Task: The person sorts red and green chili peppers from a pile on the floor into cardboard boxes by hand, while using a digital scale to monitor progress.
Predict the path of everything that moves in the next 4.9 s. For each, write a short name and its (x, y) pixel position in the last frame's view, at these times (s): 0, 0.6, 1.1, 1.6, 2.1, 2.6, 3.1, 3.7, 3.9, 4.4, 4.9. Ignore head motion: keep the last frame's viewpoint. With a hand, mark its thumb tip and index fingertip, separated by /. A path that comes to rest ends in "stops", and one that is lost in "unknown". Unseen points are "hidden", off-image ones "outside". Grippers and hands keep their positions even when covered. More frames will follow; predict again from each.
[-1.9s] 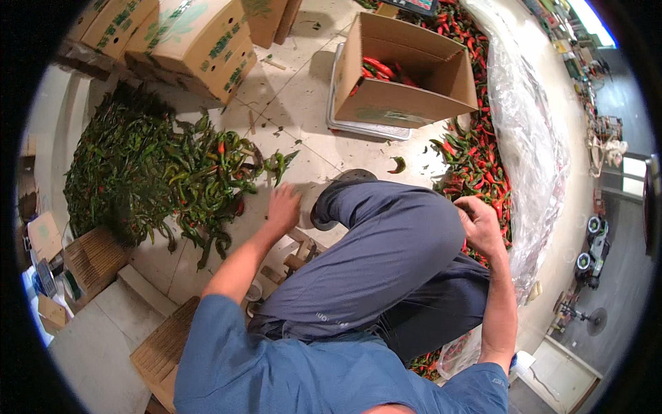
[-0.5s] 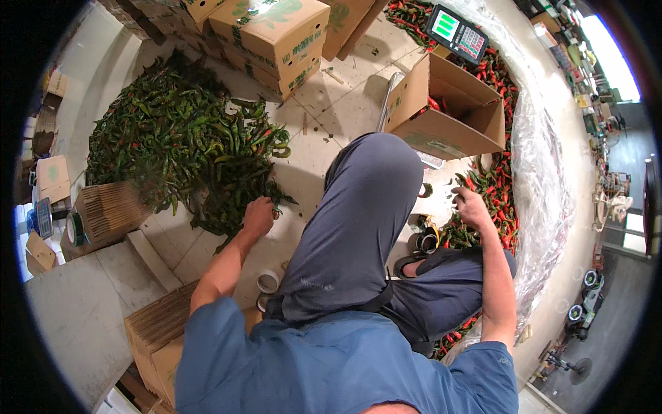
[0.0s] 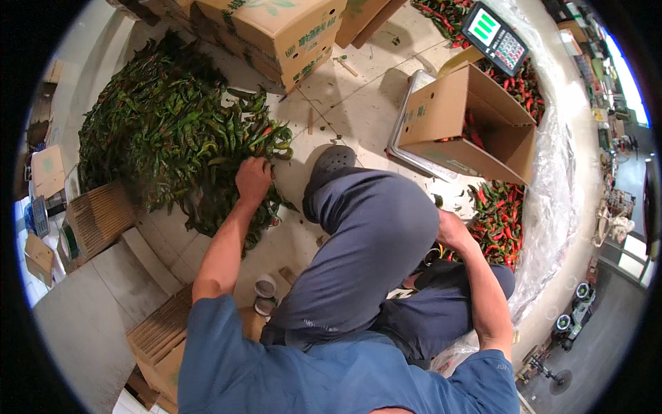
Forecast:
open cardboard box of red peppers: (471, 124) (471, 124) (471, 124) (471, 124) (471, 124) (471, 124) (471, 124) (471, 124) (471, 124) (482, 132) (469, 123)
left hand: (268, 164)/(264, 163) (235, 108)/(228, 127) unknown
right hand: (424, 224)/(425, 214) (415, 197)/(408, 190) (431, 198)/(433, 199) (390, 210)/(395, 206) (388, 188)/(393, 186) (393, 185)/(398, 185) (429, 216)/(427, 207) (428, 293)/(432, 301) (434, 308)/(444, 300) (455, 304)/(457, 305) (449, 298)/(455, 288)

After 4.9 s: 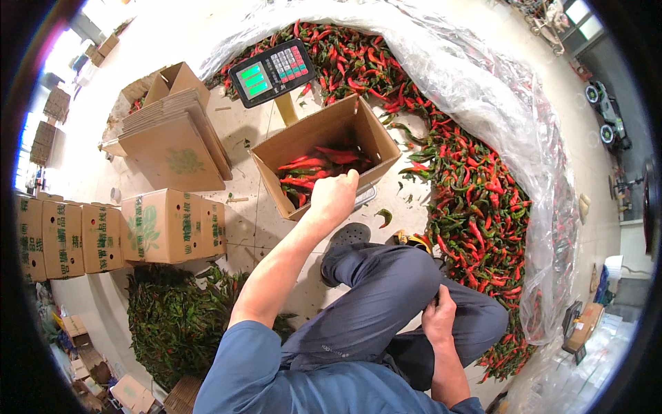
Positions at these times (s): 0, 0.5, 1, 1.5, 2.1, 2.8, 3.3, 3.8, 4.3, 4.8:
open cardboard box of red peppers: (325, 153) (321, 167) stops
bunch of red chili peppers: hidden hidden hidden hidden hidden (495, 191) (487, 182) (485, 183) (494, 194) (515, 213)
left hand: (350, 188)/(347, 185) (440, 237)/(447, 222) (484, 333)/(472, 325) (481, 320)/(477, 314) (473, 340)/(477, 331) (410, 232)/(406, 231) (412, 218)/(408, 218) (404, 246)/(403, 246) stops
right hand: (433, 297)/(432, 284) (446, 298)/(446, 288) (420, 312)/(427, 301) (420, 316)/(425, 305) (410, 338)/(416, 318) (480, 218)/(504, 196) (486, 204)/(494, 175) (491, 198)/(488, 179) (492, 201)/(495, 191) (514, 214)/(520, 207)

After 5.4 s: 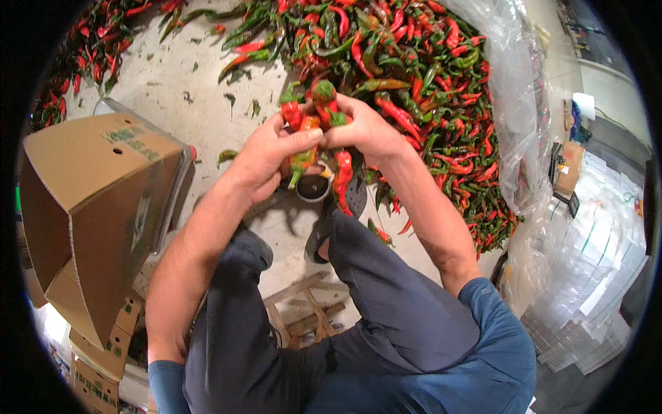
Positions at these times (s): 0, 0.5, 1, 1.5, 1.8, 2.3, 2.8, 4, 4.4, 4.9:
bunch of red chili peppers: (313, 129) (304, 146) (288, 138) (275, 136) (264, 143) (257, 146) (266, 172) (268, 179) stops
bunch of red chili peppers: hidden hidden hidden hidden hidden (406, 114) (394, 102) (427, 129) (416, 125) (459, 131)
left hand: (315, 131)/(318, 112) (292, 138)/(298, 130) (256, 143)/(260, 132) (286, 163)/(289, 139) (262, 155)/(265, 137) (285, 168)/(278, 148) (282, 200)/(282, 176) (284, 205)/(281, 181) stops
right hand: (323, 141)/(304, 110) (304, 144)/(287, 122) (307, 133)/(308, 108) (281, 118)/(295, 91) (282, 121)/(304, 98) (276, 141)/(266, 138) (392, 118)/(393, 98) (413, 137)/(420, 127) (404, 145)/(421, 121) (439, 137)/(443, 134)

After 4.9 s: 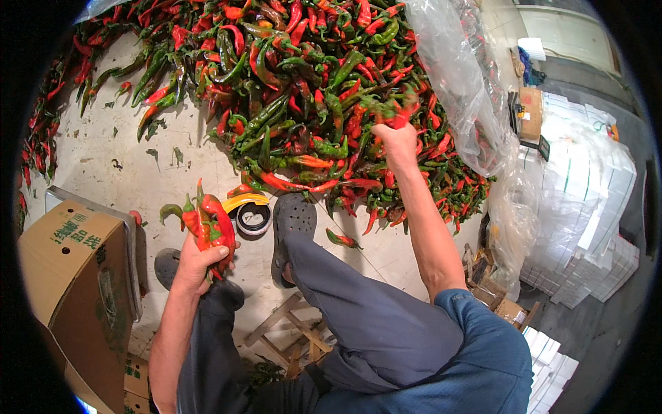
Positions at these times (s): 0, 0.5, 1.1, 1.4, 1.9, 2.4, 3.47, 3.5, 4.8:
bunch of red chili peppers: (210, 226) (212, 227) (208, 227) (206, 226) (205, 226) (184, 200) hidden (57, 329) hidden
bunch of red chili peppers: (393, 114) (365, 100) (398, 113) (382, 134) (395, 141) (331, 166) (190, 222) (186, 221) hidden
left hand: (227, 249)/(220, 222) (229, 246)/(221, 219) (225, 244)/(220, 220) (220, 245)/(217, 222) (218, 244)/(214, 220) (205, 233)/(204, 206) unknown
right hand: (373, 126)/(377, 122) (349, 106)/(378, 95) (407, 95)/(401, 85) (382, 117)/(376, 105) (402, 128)/(387, 110) (355, 140)/(309, 108) (214, 162)/(171, 154) (205, 161)/(168, 152) (313, 191)/(314, 167)

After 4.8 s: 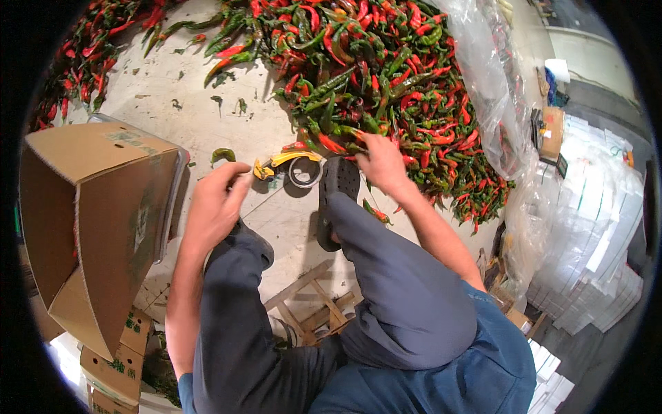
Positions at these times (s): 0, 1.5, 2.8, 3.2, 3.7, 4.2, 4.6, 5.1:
bunch of red and green chili peppers: hidden (372, 146) (360, 137) (378, 129) (314, 142) (294, 139) (278, 146) (282, 160)
red chili pepper with green top: (298, 147) (295, 146) (243, 154) (276, 152) (285, 136) (266, 133) (243, 131) (243, 137)
left hand: (246, 179)/(246, 172) (277, 153)/(281, 136) (259, 164)/(266, 153) (290, 159)/(288, 148) (319, 148)/(308, 125) (308, 151)/(296, 126) (280, 156)/(281, 129) (264, 167)/(284, 143)
right hand: (359, 156)/(363, 135) (349, 178)/(346, 161) (372, 146)/(369, 129) (386, 122)/(373, 106) (306, 139)/(297, 135) (287, 108)/(274, 112) (284, 115)/(277, 101) (299, 138)/(288, 106)

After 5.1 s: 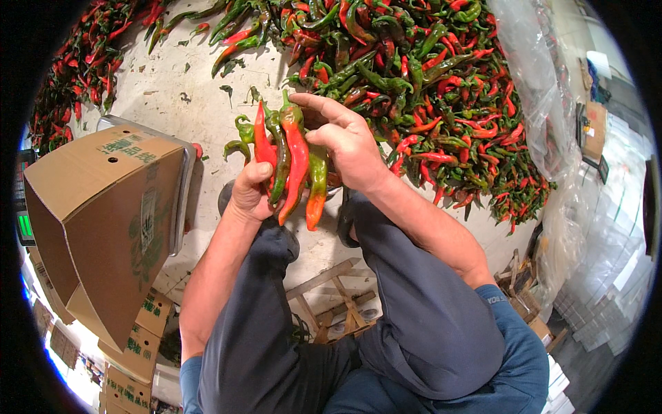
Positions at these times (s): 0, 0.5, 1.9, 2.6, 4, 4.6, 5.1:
bunch of red and green chili peppers: (290, 160) (301, 152) (238, 173) hidden hidden hidden hidden
red chili pepper with green top: (246, 135) (264, 138) (162, 180) hidden hidden hidden hidden
slender dark green chili pepper: (280, 160) (322, 154) (381, 131) hidden hidden hidden hidden
curved green chili pepper: (237, 147) (237, 147) (237, 147) (237, 147) (232, 141) (253, 163) (260, 163)
light green chili pepper: hidden hidden hidden (432, 177) (378, 154) (306, 134) (292, 140)
left hand: (268, 169)/(296, 138) (296, 145)/(305, 130) (226, 189)/(217, 149) (64, 290)/(44, 255) (244, 146)/(220, 138) (236, 154)/(260, 131) (249, 152)/(271, 135)
right hand: (307, 136)/(295, 97) (317, 116)/(305, 103) (373, 96)/(364, 116) (420, 175)/(427, 171) (376, 171)/(383, 161) (317, 155)/(312, 157) (297, 171)/(298, 151)

